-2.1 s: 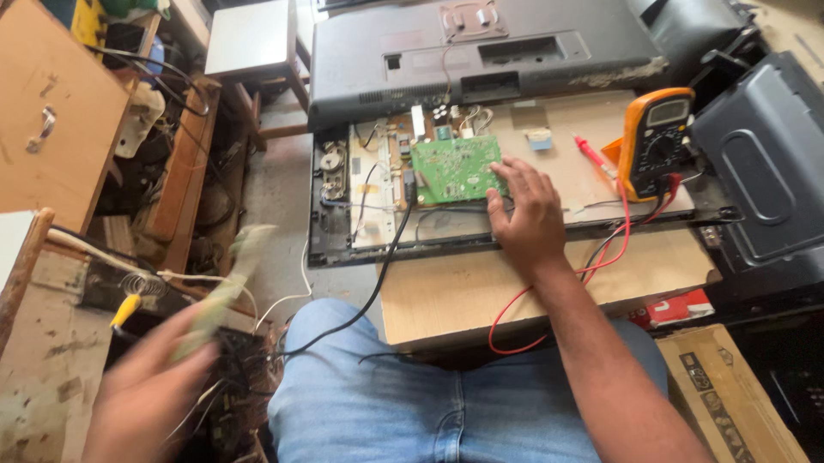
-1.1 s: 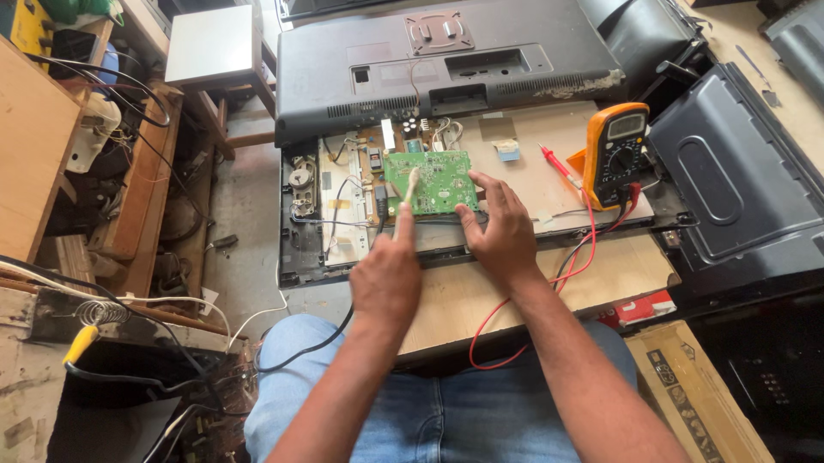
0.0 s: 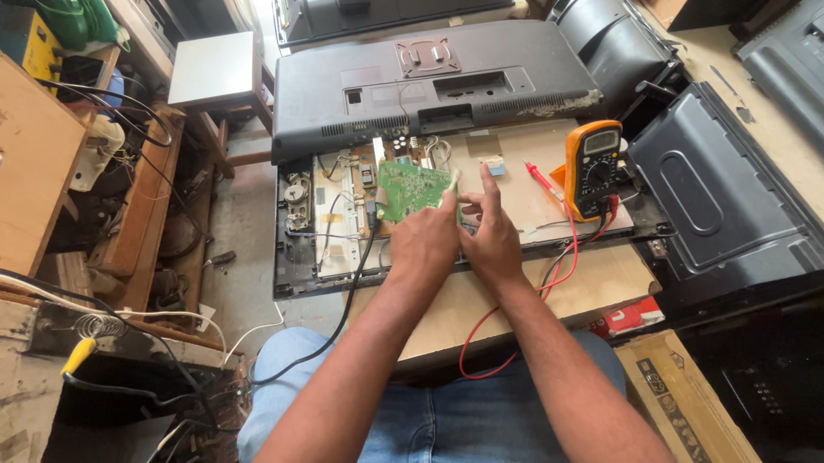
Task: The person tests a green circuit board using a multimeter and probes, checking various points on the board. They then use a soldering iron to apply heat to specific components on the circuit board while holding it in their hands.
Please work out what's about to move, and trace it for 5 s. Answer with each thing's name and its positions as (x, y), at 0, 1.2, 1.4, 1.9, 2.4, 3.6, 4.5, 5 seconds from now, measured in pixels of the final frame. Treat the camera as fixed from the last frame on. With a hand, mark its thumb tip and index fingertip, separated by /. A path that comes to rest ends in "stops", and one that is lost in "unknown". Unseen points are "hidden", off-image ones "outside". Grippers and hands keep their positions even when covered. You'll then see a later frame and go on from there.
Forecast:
pale green toothbrush: (451, 190) (439, 243) (387, 216) (389, 223) (425, 297) hidden hidden hidden
green circuit board: (415, 189) (417, 195) (419, 194) (419, 195) (427, 194) (434, 204) stops
left hand: (444, 215)/(446, 195) (417, 276)/(434, 243) (376, 248)/(381, 220) (377, 267)/(382, 231) (403, 334)/(403, 303) unknown
right hand: (442, 220)/(488, 164) (448, 229)/(475, 168) (450, 228)/(476, 171) (450, 228)/(474, 173) (459, 227)/(477, 176) (469, 238)/(470, 199) (487, 204)/(487, 188) (493, 204)/(506, 184)

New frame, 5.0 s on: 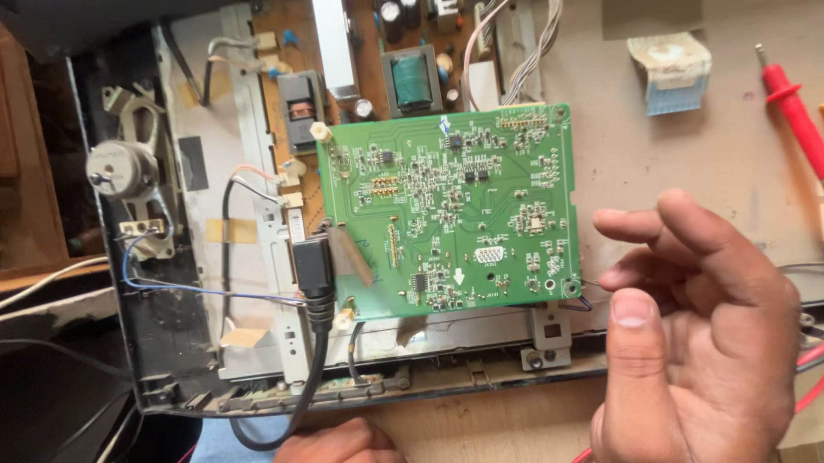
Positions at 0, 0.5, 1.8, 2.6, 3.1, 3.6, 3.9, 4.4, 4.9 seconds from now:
red multimeter probe: (794, 116) (794, 116) (745, 187) (740, 457) (763, 372) (755, 374) (742, 368) outside outside
thick black power cable: (306, 399) (306, 399) (306, 399) (306, 399) (306, 399) (266, 459) (247, 442) outside outside
left hand: (403, 460)/(386, 460) (390, 453)/(372, 457) outside outside outside outside outside/(172, 460) (214, 454)/(197, 434) outside
right hand: (622, 289)/(685, 226) (608, 287)/(655, 202) (798, 313)/outside outside outside outside outside outside outside

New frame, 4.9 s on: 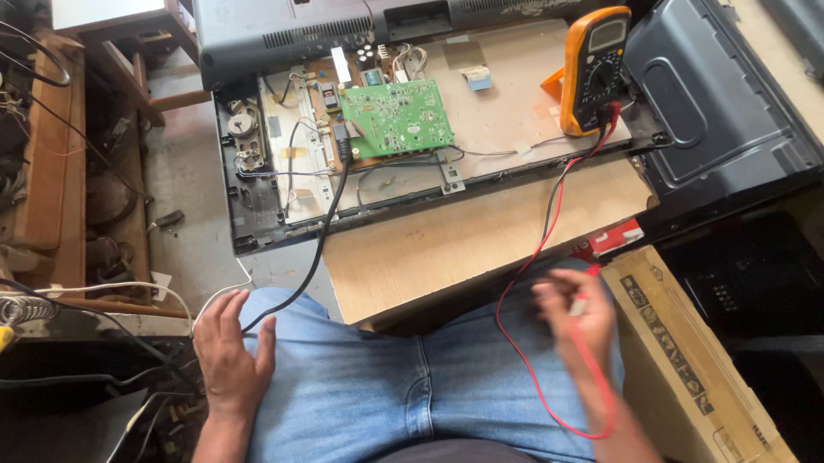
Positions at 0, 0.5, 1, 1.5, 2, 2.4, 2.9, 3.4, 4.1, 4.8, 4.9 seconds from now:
orange and black multimeter: (596, 72) (596, 72) (596, 72) (582, 65) (567, 235) (481, 236) (453, 242) (431, 229) outside (568, 21) (574, 23)
red multimeter probe: (586, 283) (570, 274) (734, 224) (647, 48) (596, 156) (542, 269) (512, 276) (505, 276) hidden hidden hidden
thin black multimeter lead: hidden hidden (380, 357) (428, 343) hidden hidden hidden hidden hidden hidden hidden
left hand: (274, 317)/(243, 291) (477, 347)/(481, 301) (360, 365)/(364, 348) (417, 370)/(417, 331) (518, 284)/(551, 229) (446, 289)/(463, 248) (454, 289)/(429, 286) (438, 258)/(443, 283) (454, 315)/(454, 318) (413, 331)/(417, 310) (417, 330)/(422, 303)
right hand: (541, 286)/(550, 272) (551, 281)/(558, 276) (673, 211)/(681, 212) (555, 94)/(611, 40) (563, 269)/(540, 239) (511, 276)/(486, 249) (475, 274)/(468, 252) (468, 277)/(466, 249) (700, 96)/(634, 62) (574, 80)/(570, 68) (574, 85)/(574, 76)

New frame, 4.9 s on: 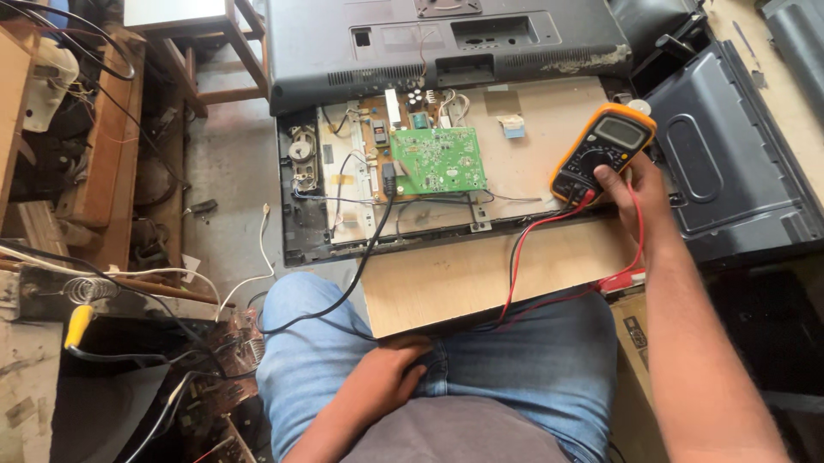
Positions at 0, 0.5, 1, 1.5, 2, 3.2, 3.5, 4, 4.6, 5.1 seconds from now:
green circuit board: (436, 161) (436, 161) (436, 161) (436, 161) (436, 161) (436, 161) (436, 161) (436, 161) (436, 168) (461, 130)
red multimeter probe: hidden (656, 185) (492, 322) (448, 347) (470, 325) (495, 330) (487, 325) (526, 223) (523, 165) (541, 163)
thin black multimeter lead: hidden hidden (414, 371) (357, 345) (378, 322) (449, 362) (457, 366) (434, 318) (430, 309) (455, 173)
left hand: (423, 370)/(431, 345) (392, 364)/(383, 366) (393, 390)/(403, 360) (344, 303)/(308, 259) (368, 321)/(375, 312) (446, 381)/(449, 357) (452, 374)/(451, 371) (431, 326)/(437, 312) (423, 312)/(434, 304) (454, 177)/(458, 168)
right hand: (596, 166)/(596, 154) (626, 164)/(644, 160) (471, 390)/(460, 336) (429, 387)/(418, 363) (432, 374)/(431, 324) (465, 359)/(469, 356) (466, 363)/(474, 361) (480, 254)/(493, 236) (490, 188)/(490, 177) (501, 170)/(508, 163)

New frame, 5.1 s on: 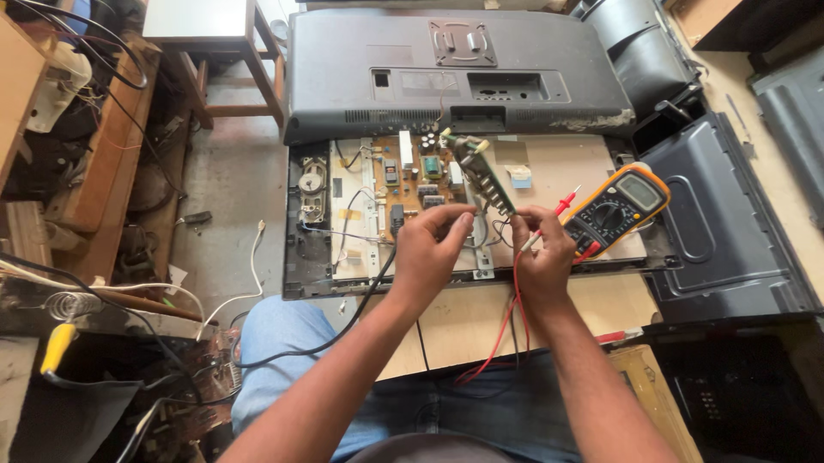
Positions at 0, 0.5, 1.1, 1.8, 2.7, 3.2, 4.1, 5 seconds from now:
red multimeter probe: (554, 216) (551, 215) (549, 217) (543, 219) (533, 228) (542, 212) (522, 220) (522, 222)
thin black multimeter lead: (470, 216) (488, 203) (488, 202) (478, 215) (462, 236) stops
left hand: (469, 221)/(473, 211) (483, 201)/(486, 196) (485, 202)/(489, 196) (475, 212)/(477, 210) (466, 223)/(465, 219) (466, 223)/(466, 219) (466, 225)/(470, 225) (467, 226)/(471, 226)
right hand: (513, 217)/(520, 211) (512, 213)/(519, 208) (511, 215)/(519, 211) (503, 226)/(508, 211) (501, 238)/(503, 218) (531, 205)/(525, 188) (502, 221)/(506, 215) (502, 223)/(506, 216)

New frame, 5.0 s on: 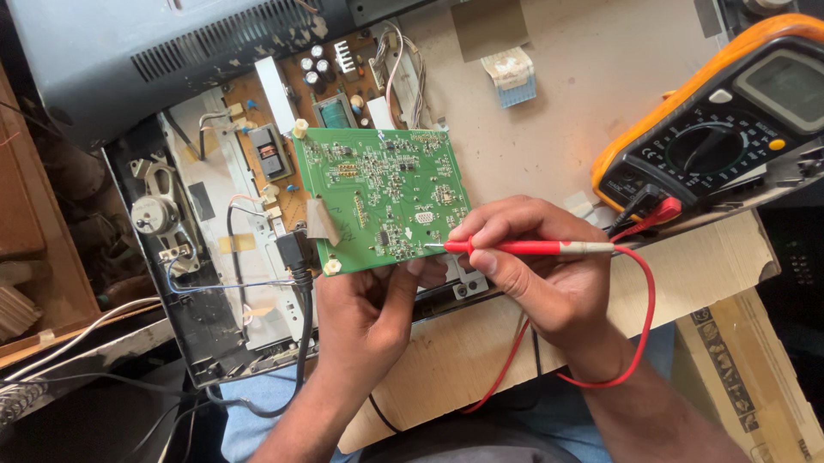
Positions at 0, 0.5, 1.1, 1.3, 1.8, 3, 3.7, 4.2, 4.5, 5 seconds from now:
green circuit board: (382, 197) (389, 192) (403, 196) (404, 192) (398, 197) (456, 165) (521, 183) (442, 236) (406, 265) (440, 255)
red multimeter probe: (521, 247) (535, 302) (525, 318) (526, 319) (525, 324) (431, 303) hidden hidden hidden (439, 353)
thin black multimeter lead: (409, 273) (407, 268) (415, 274) (416, 273) (414, 275) (386, 315) (473, 289) (450, 285) (418, 294) outside
left hand: (418, 258)/(429, 250) (408, 266)/(421, 247) (416, 282)/(435, 255) (419, 288)/(438, 258) (416, 288)/(435, 251) (400, 273)/(428, 236) (469, 308)/(479, 262) (463, 301)/(441, 269) (433, 299)/(411, 280) (309, 462)/(366, 336)
right hand: (480, 256)/(484, 240) (481, 284)/(495, 277) (470, 289)/(484, 290) (475, 291)/(492, 293) (469, 295)/(487, 295) (469, 260)/(489, 265) (509, 260)/(550, 231) (503, 288)/(529, 273) (486, 301)/(493, 294) (432, 444)/outside

